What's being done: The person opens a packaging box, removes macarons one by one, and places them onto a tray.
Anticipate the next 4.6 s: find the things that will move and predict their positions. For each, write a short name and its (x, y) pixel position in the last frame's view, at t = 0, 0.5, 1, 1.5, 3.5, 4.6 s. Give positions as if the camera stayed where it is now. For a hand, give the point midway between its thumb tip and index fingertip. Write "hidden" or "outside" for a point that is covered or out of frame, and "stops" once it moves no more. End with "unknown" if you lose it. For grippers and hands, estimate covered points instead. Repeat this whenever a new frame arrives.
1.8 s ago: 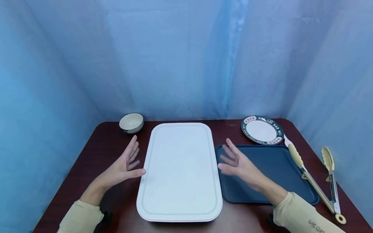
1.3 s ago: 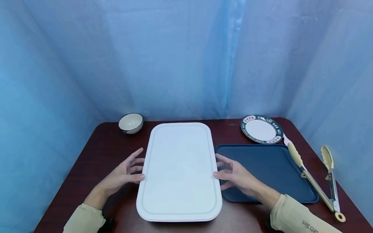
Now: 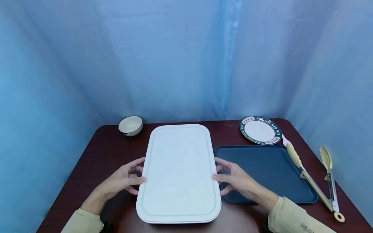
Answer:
white rectangular box lid: (179, 172) (179, 172) (177, 173) (162, 169) (103, 176) (102, 184)
left hand: (150, 167) (149, 171) (145, 173) (127, 169) (72, 175) (75, 183)
right hand: (215, 165) (214, 166) (215, 167) (206, 167) (142, 178) (145, 171)

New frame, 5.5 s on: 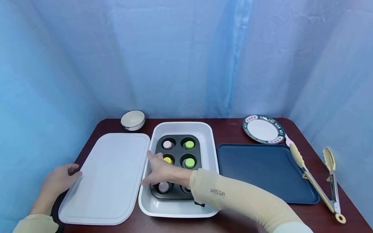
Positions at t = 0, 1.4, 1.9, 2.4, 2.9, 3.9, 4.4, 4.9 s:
metal tongs with yellow tips: (321, 182) (321, 182) (321, 182) (324, 180) (323, 181) (286, 144) (246, 141) (219, 139)
left hand: (85, 169) (153, 153) stops
right hand: (149, 164) (307, 161) (319, 173) (323, 182) (323, 189) (295, 148) (253, 144) (229, 141)

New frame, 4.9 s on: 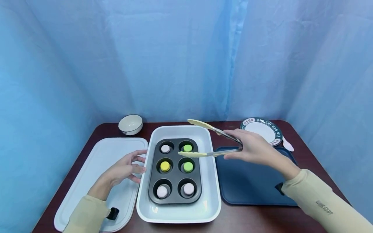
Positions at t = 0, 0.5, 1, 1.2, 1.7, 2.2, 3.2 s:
metal tongs with yellow tips: (217, 143) (205, 143) (193, 142) (190, 142) (184, 142) stops
right hand: (227, 144) (216, 143) (205, 142) (201, 142) (192, 141) (189, 141) (193, 141)

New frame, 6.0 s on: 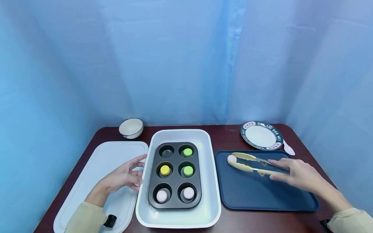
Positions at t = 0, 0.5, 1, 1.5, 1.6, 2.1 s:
metal tongs with yellow tips: (261, 166) (261, 167) (262, 167) (254, 151) (249, 150) (222, 146)
right hand: (271, 168) (271, 169) (274, 167) (265, 154) (260, 152) (234, 147)

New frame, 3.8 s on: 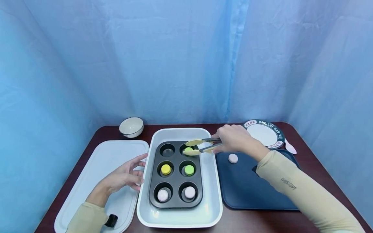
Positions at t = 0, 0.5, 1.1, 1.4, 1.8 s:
metal tongs with yellow tips: (206, 145) (203, 146) (203, 146) (204, 144) (215, 141)
green macaron: (188, 150) (188, 150) (188, 149) (187, 147) (195, 141)
right hand: (214, 145) (212, 147) (212, 147) (214, 146) (226, 143)

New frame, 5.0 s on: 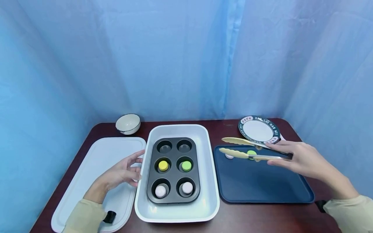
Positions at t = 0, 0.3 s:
metal tongs with yellow tips: (258, 151) (227, 149)
right hand: (270, 154) (240, 150)

